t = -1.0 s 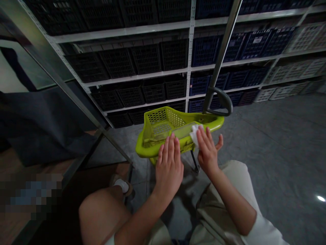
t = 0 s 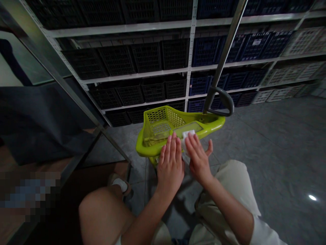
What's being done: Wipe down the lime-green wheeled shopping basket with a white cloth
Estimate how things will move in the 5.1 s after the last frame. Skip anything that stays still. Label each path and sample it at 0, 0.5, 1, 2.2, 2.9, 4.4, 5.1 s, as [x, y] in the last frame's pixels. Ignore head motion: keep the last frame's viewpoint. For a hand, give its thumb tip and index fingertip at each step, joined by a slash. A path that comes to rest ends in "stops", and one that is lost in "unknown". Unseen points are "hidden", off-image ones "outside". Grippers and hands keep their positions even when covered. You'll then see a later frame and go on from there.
white cloth: [187, 137] [193, 136] [207, 130] [185, 134] [201, 132] [203, 129] [208, 130]
right hand: [197, 151]/[191, 135] [200, 149]/[195, 134] [206, 147]/[207, 129] [196, 152]/[188, 132] [205, 149]/[202, 128] [204, 148]/[203, 126] [206, 147]/[205, 126]

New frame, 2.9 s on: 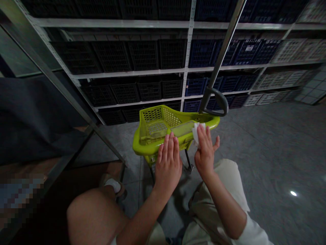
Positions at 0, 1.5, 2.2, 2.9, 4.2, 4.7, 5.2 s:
white cloth: [197, 131] [200, 129] [204, 130] [183, 135] [179, 135] [183, 135] [180, 135]
right hand: [200, 149]/[198, 128] [200, 147]/[200, 126] [202, 147]/[201, 126] [192, 152]/[184, 135] [184, 156]/[177, 138] [189, 155]/[182, 136] [187, 154]/[181, 135]

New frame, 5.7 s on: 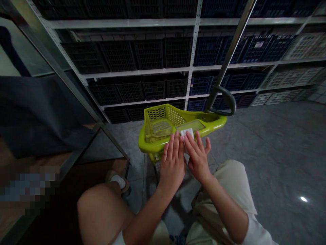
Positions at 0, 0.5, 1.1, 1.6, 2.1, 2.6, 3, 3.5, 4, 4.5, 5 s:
white cloth: [186, 133] [185, 132] [191, 125] [206, 122] [205, 123] [206, 124] [199, 124] [204, 124] [185, 128] [185, 127] [199, 123]
left hand: [182, 154]/[182, 136] [180, 151]/[180, 133] [179, 145]/[179, 128] [180, 146]/[179, 128] [180, 146]/[179, 128] [180, 146]/[179, 128] [180, 146]/[178, 129] [179, 146]/[178, 129] [179, 146]/[178, 129] stops
right hand: [193, 153]/[185, 136] [193, 151]/[183, 134] [199, 142]/[193, 122] [207, 139]/[207, 117] [206, 140]/[207, 119] [206, 139]/[209, 118] [201, 141]/[199, 121] [202, 140]/[205, 121] [191, 145]/[185, 127] [191, 143]/[185, 127] [204, 138]/[200, 120]

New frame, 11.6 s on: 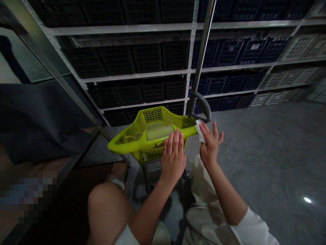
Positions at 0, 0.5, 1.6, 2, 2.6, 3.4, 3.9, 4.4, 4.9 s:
white cloth: [200, 130] [198, 130] [200, 130] [187, 133] [196, 130] [184, 132] stops
right hand: [205, 142]/[199, 124] [205, 141]/[197, 125] [206, 142]/[197, 126] [196, 146]/[186, 131] [203, 142]/[195, 127] [190, 144]/[182, 131] [193, 145]/[183, 131] stops

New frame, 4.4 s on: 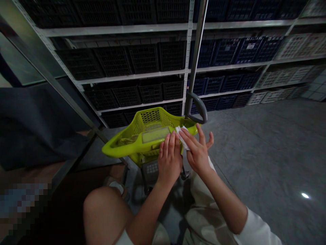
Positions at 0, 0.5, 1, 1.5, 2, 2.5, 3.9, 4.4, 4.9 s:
white cloth: [181, 134] [183, 134] [188, 133] [192, 131] [194, 131] [195, 130] [181, 133] [192, 133] [193, 131]
right hand: [191, 146]/[180, 132] [192, 145]/[182, 131] [196, 144]/[186, 130] [200, 141]/[190, 128] [201, 142]/[192, 128] [200, 141]/[193, 126] [191, 149]/[180, 134] [198, 145]/[190, 130] [198, 144]/[193, 127]

